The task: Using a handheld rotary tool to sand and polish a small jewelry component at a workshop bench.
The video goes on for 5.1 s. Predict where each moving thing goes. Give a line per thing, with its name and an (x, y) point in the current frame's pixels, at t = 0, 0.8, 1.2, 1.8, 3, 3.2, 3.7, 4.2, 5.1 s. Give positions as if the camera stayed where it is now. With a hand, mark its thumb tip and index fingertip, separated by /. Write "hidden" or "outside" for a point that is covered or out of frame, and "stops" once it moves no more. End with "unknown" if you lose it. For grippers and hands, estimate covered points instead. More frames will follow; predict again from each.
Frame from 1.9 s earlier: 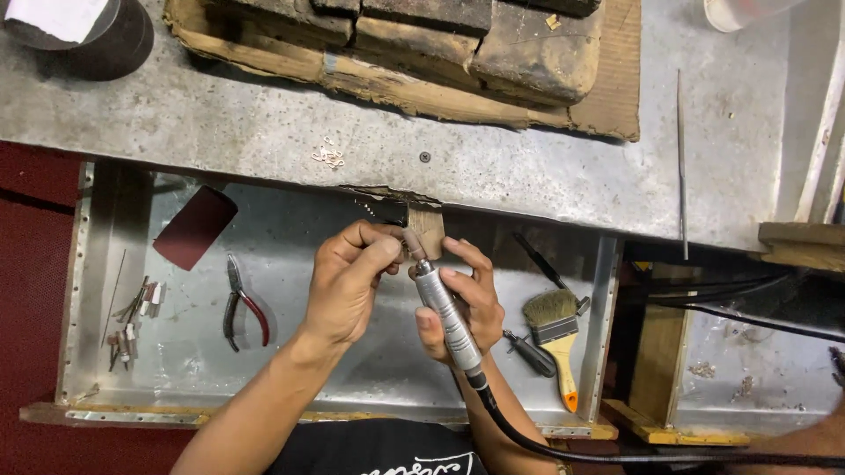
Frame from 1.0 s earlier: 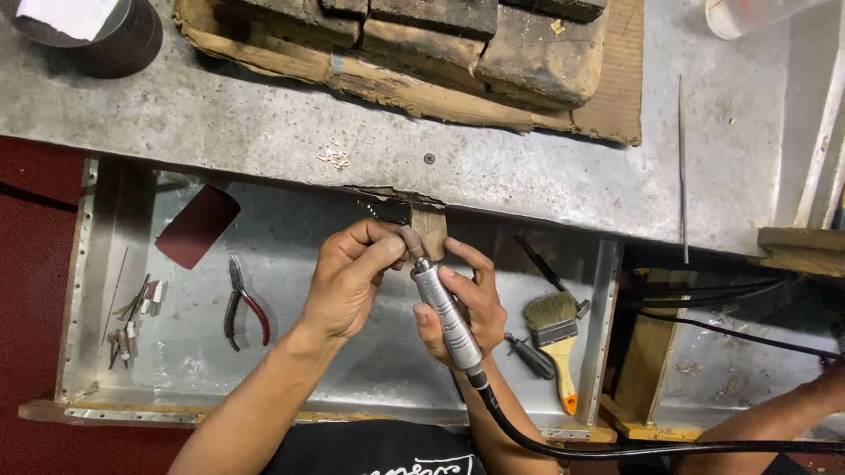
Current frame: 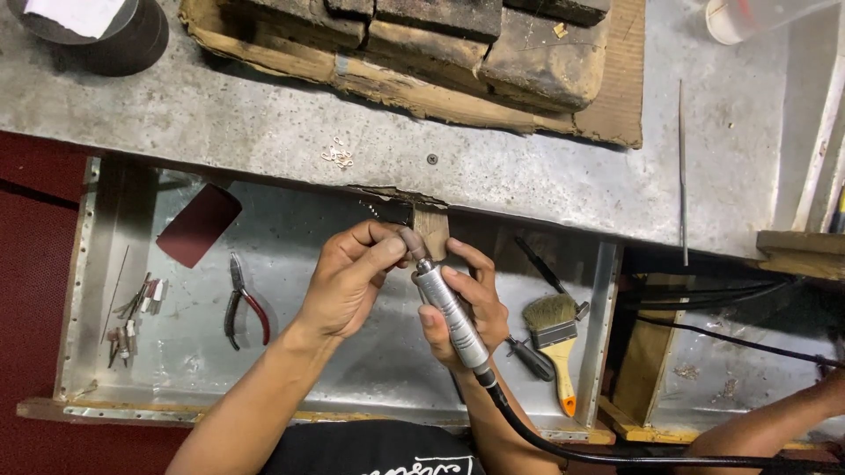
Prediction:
silver rotary tool handpiece with sanding drum: (450, 317) (455, 319) (450, 319) (455, 319) (509, 341) (519, 350) (502, 374) (474, 468) (467, 326)
tiny metal jewelry component: (404, 241) (410, 245) (405, 241) (408, 244) hidden hidden hidden (411, 418) (417, 239)
left hand: (406, 242)/(404, 249) (406, 239)/(405, 243) (405, 239)/(404, 244) (405, 240)/(404, 245) (325, 258)/(324, 252) (302, 303)/(301, 294) (340, 290)/(335, 284) (406, 422)/(397, 400) (409, 245)/(405, 241)
right hand: (424, 308)/(441, 273) (430, 309)/(449, 274) (422, 309)/(445, 277) (428, 306)/(449, 273) (490, 334)/(511, 299) (501, 343)/(524, 308) (477, 359)/(497, 327) (416, 448)/(440, 450) (449, 315)/(463, 281)

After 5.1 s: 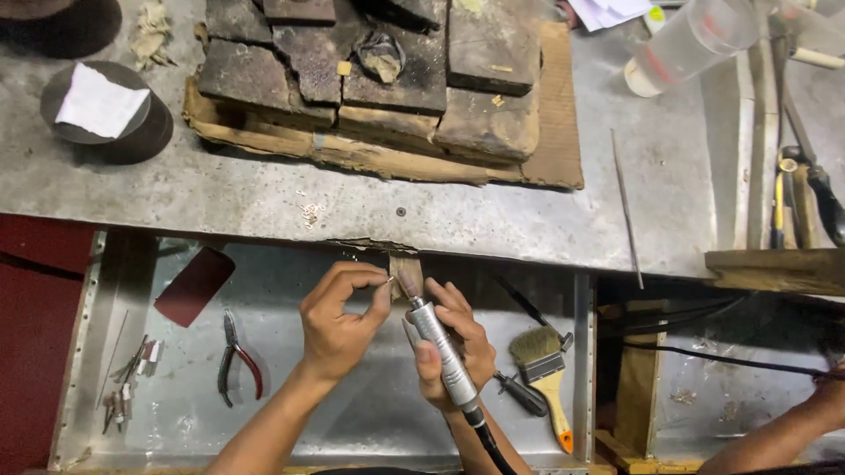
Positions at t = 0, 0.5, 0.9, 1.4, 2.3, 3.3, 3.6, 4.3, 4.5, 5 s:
right hand: (425, 344)/(437, 313) (419, 343)/(431, 318) (422, 344)/(433, 320) (422, 340)/(436, 318) (414, 341)/(433, 317) (403, 339)/(425, 315) (406, 338)/(427, 314) (411, 338)/(431, 316) (410, 342)/(428, 319) (405, 340)/(423, 317)

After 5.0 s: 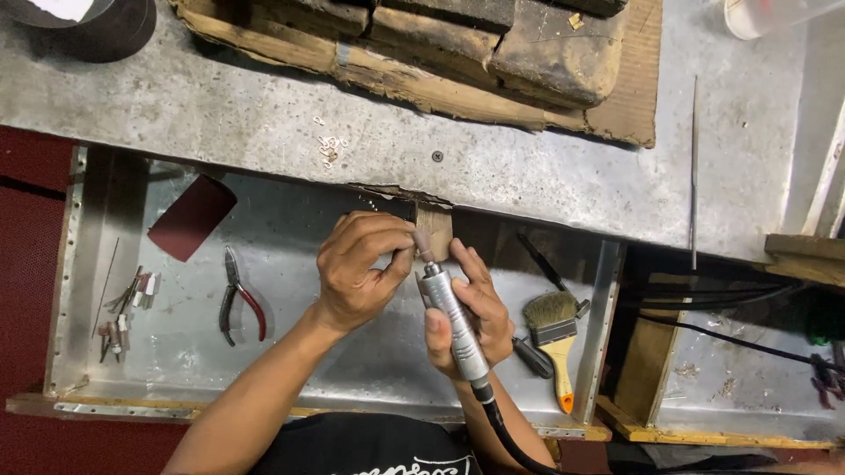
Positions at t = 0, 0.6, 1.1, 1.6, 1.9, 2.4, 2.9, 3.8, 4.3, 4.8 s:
silver rotary tool handpiece with sanding drum: (456, 326) (449, 320) (457, 322) (461, 323) (476, 317) (484, 323) (485, 322) (457, 326) (454, 325) (458, 332)
tiny metal jewelry component: (416, 241) (413, 241) (417, 239) (417, 241) (433, 266) (441, 283) (424, 272) (417, 247) (418, 246) hidden
left hand: (411, 236)/(413, 244) (410, 237)/(412, 242) (410, 236)/(413, 242) (409, 235)/(414, 244) (426, 263)/(428, 269) (435, 289)/(442, 289) (421, 269)/(422, 275) (406, 240)/(414, 248) (408, 240)/(413, 249) (411, 247)/(413, 248)
right hand: (429, 309)/(450, 284) (420, 304)/(449, 277) (428, 310)/(454, 280) (431, 306)/(455, 281) (438, 294)/(464, 283) (439, 289)/(471, 287) (438, 309)/(468, 283) (430, 311)/(455, 283) (424, 310)/(452, 285) (437, 321)/(459, 295)

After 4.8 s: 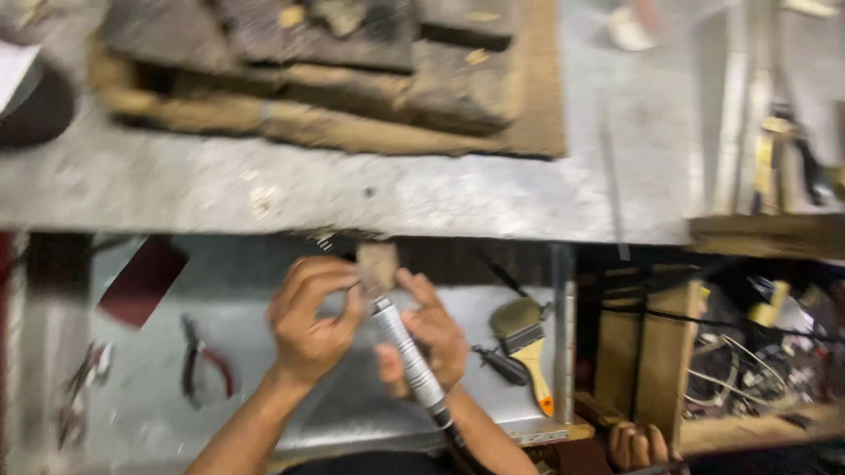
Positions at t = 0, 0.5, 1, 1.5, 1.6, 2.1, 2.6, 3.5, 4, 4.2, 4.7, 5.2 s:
right hand: (388, 348)/(406, 320) (391, 351)/(407, 319) (385, 347)/(405, 315) (379, 341)/(401, 311) (375, 343)/(397, 313) (376, 341)/(399, 310) (373, 345)/(397, 316) (378, 345)/(399, 321) (392, 338)/(411, 312) (383, 347)/(403, 318) (381, 348)/(402, 317) (373, 341)/(397, 312)

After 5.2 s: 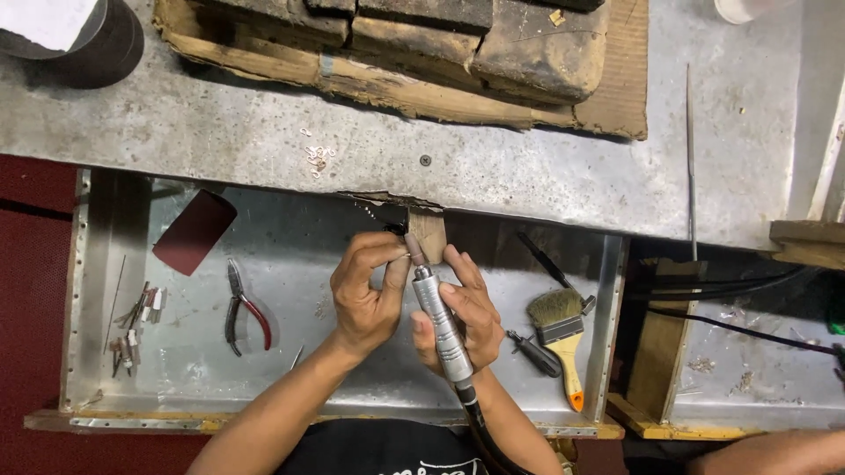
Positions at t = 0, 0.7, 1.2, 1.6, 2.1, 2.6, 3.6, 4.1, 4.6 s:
silver rotary tool handpiece with sanding drum: (442, 329) (438, 330) (474, 325) (471, 325) (451, 329) (446, 332) (439, 330) stops
tiny metal jewelry component: (408, 253) (404, 254) (422, 294) (424, 294) (407, 248) (406, 250) stops
left hand: (400, 253)/(403, 252) (403, 252)/(404, 254) (421, 294)/(420, 292) (418, 292)/(422, 290) (403, 245)/(401, 249) stops
right hand: (414, 315)/(441, 289) (411, 316)/(438, 291) (425, 298)/(458, 293) (427, 291)/(453, 291) (422, 320)/(444, 285) (417, 317)/(440, 287) (410, 316)/(435, 289) stops

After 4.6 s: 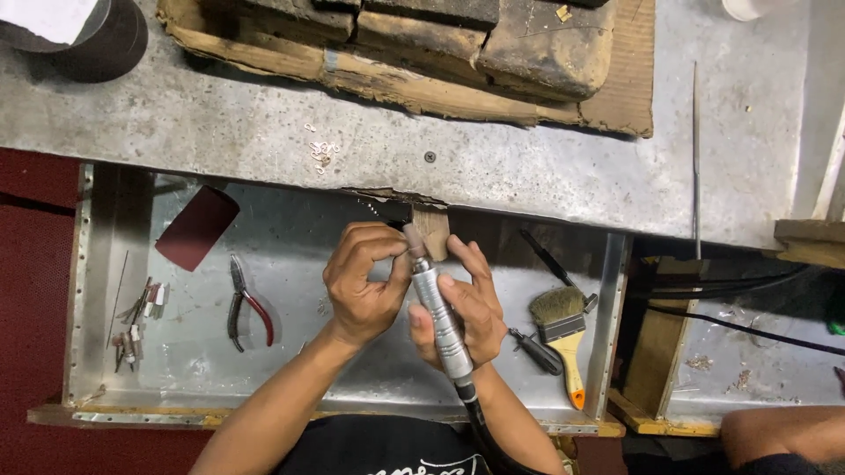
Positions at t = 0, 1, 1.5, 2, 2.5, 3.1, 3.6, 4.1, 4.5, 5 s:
silver rotary tool handpiece with sanding drum: (444, 322) (441, 337) (447, 337) (449, 333) (449, 338) (461, 329) (492, 329) (470, 328) (465, 327) (456, 326)
tiny metal jewelry component: (407, 251) (405, 248) (410, 245) (410, 247) (409, 246) (415, 252) (441, 286) (410, 255) (413, 234) (410, 233)
left hand: (406, 244)/(407, 249) (406, 242)/(403, 250) (405, 242)/(404, 249) (407, 243)/(406, 247) (406, 243)/(404, 249) (409, 246)/(410, 251) (434, 285)/(439, 284) (404, 255)/(405, 260) (399, 230)/(403, 236) (396, 229)/(402, 236)
right hand: (411, 309)/(438, 280) (416, 322)/(439, 297) (421, 320)/(444, 293) (422, 318)/(445, 293) (424, 325)/(445, 298) (432, 313)/(459, 290) (446, 294)/(481, 293) (438, 329)/(456, 287) (435, 307)/(458, 286) (425, 306)/(449, 286)

